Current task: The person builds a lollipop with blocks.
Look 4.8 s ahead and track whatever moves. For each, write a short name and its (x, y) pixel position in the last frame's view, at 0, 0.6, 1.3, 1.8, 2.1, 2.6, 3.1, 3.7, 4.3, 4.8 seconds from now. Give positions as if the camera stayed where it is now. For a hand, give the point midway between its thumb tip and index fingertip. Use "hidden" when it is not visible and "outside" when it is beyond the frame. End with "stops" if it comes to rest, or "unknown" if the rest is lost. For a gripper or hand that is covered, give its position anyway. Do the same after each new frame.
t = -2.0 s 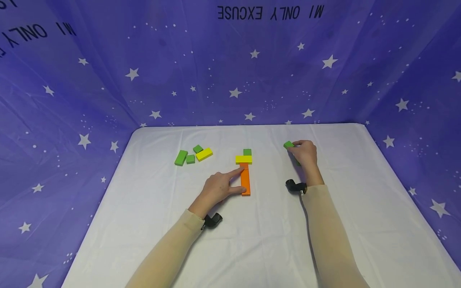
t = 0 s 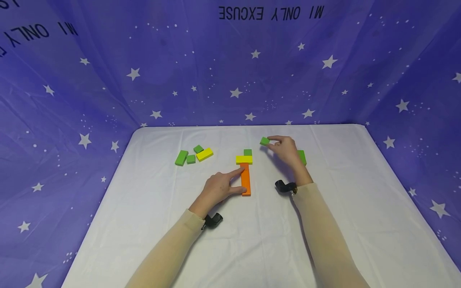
small green square block: (264, 141) (257, 142) (251, 144) (249, 145) stops
right hand: (266, 141) (258, 142) (252, 144) (250, 144) (248, 145) (248, 146) (248, 145) (248, 145) (249, 143) (254, 142)

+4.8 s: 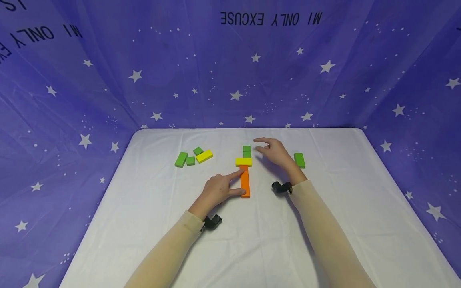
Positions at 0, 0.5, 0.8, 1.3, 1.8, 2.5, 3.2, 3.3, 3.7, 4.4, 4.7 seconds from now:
green rectangular block: (299, 160) (299, 160) (299, 160) (299, 160) (299, 160) (299, 160) (298, 159) (297, 159) (292, 154) (281, 151) (276, 150)
right hand: (254, 144) (261, 146) (268, 147) (281, 149) (296, 153) (301, 161) (300, 161) (300, 160) (294, 155) (282, 152) (278, 151)

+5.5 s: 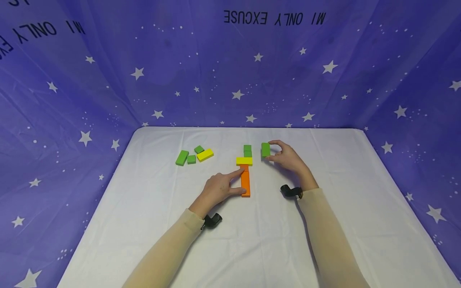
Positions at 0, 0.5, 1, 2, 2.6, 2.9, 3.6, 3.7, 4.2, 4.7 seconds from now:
green rectangular block: (265, 150) (261, 150) (258, 151) stops
right hand: (266, 151) (261, 151) (259, 152) (256, 152) unknown

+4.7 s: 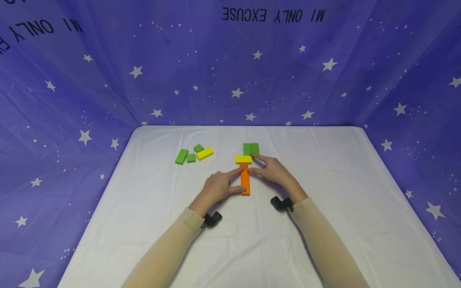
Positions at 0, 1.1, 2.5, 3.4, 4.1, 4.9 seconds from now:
left hand: (244, 180) (243, 177) (201, 153) (188, 157) stops

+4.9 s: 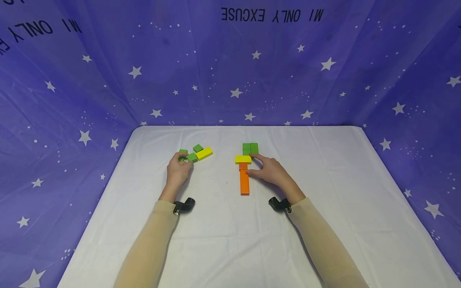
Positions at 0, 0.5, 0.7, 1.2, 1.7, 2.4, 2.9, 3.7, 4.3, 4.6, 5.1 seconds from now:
small green square block: (192, 158) (192, 154) (196, 152) (207, 148) (219, 148) (230, 149) (235, 150) (239, 151) stops
left hand: (188, 158) (189, 155) (193, 153) (203, 149) (215, 150) (227, 150) (232, 151) (235, 151) (235, 151) (235, 151) (234, 148)

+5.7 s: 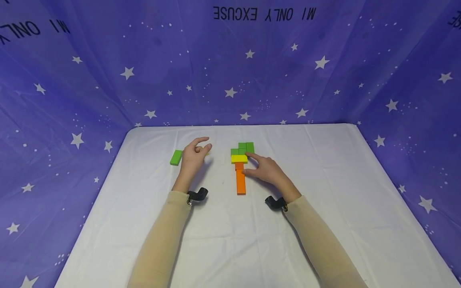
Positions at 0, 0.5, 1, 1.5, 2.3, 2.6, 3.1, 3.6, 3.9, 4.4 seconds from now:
left hand: (209, 141) (193, 142) (190, 146) (188, 148) stops

